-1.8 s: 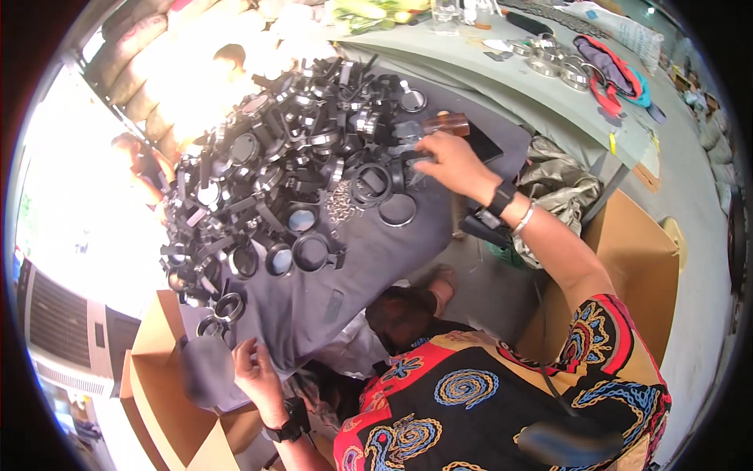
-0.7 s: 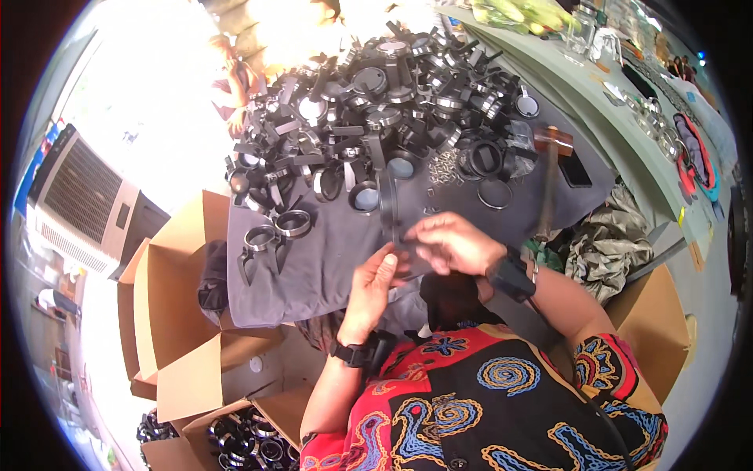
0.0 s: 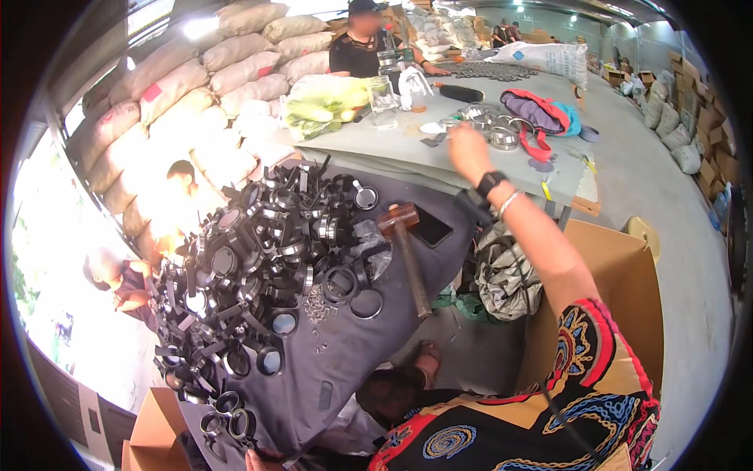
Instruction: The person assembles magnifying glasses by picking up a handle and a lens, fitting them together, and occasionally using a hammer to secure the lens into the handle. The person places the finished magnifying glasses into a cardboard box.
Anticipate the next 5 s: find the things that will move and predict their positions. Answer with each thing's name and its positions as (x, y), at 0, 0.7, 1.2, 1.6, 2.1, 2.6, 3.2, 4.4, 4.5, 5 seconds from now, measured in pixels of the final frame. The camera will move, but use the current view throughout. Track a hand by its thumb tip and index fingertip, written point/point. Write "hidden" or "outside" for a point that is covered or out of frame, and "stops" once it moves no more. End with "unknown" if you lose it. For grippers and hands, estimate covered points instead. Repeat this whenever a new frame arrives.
black plastic ring frame with handle: (242, 427) (262, 441) (264, 441) (263, 443) (270, 446) (272, 446) (273, 452) (265, 453) (262, 448) (229, 391)
silver metal ring: hidden (306, 311) (293, 400) (290, 402) (291, 409) (253, 451) (262, 456) (258, 454) (255, 449) (229, 390)
left hand: (255, 453)/(259, 447) (277, 462)/(291, 465) (277, 461)/(291, 464) (277, 462)/(291, 466) (285, 465)/(297, 469) (288, 465)/(300, 468) (287, 463)/(300, 468) (280, 467)/(283, 469) (276, 468)/(276, 469) (260, 448)/(256, 447)
right hand: (450, 142)/(451, 143) (331, 298)/(332, 296) (306, 388)/(310, 376) (308, 410)/(301, 383) (312, 418)/(299, 389) (279, 434)/(248, 440) (281, 439)/(262, 448) (284, 445)/(250, 443) (283, 444)/(245, 439) (243, 396)/(242, 380)

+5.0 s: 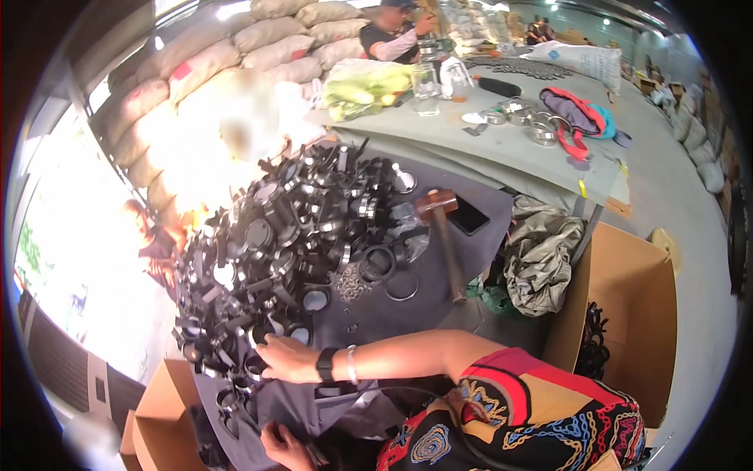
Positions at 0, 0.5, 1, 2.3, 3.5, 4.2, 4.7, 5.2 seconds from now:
black plastic ring frame with handle: hidden hidden hidden hidden (400, 369) (296, 420) (299, 424) (302, 421)
silver metal ring: (401, 286) (401, 286) (401, 286) (401, 286) (401, 286) (402, 306) (356, 344) (329, 376)
left hand: (280, 426)/(274, 425) (282, 431)/(273, 429) (276, 427)/(269, 424) (366, 319)/(365, 311) (392, 393)/(376, 391) (302, 443)/(308, 444) (304, 445)/(315, 448) (308, 444)/(319, 447)
right hand: (269, 372)/(269, 356) (486, 120)/(488, 117) (506, 106)/(507, 104) (503, 108)/(504, 96) (389, 345)/(377, 344) (410, 321)/(401, 294) (368, 343)/(342, 336) (359, 389)/(304, 358)

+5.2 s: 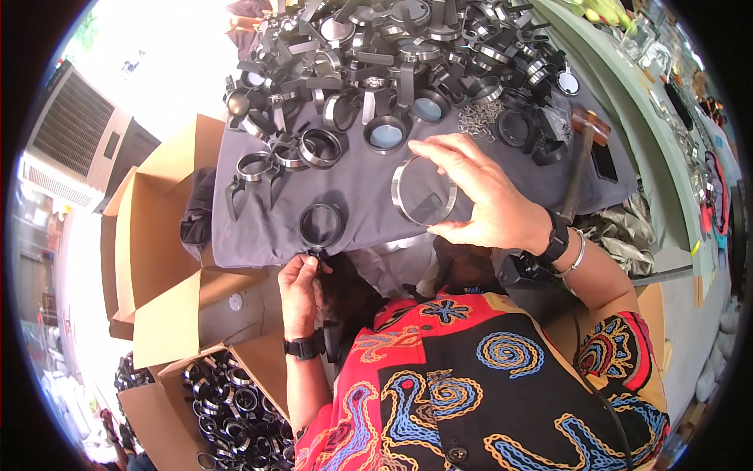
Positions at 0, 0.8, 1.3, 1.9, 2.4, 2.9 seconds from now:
black plastic ring frame with handle: (321, 227) (320, 230) (323, 226) (323, 225) (319, 230) (316, 244)
silver metal ring: (424, 191) (364, 202) (352, 214) (317, 224) (315, 229) (310, 235)
right hand: (437, 229)/(413, 149) (355, 221)/(376, 183) (372, 214)/(332, 206) (338, 235)/(311, 207) (335, 246)/(311, 211) (296, 246)/(290, 215)

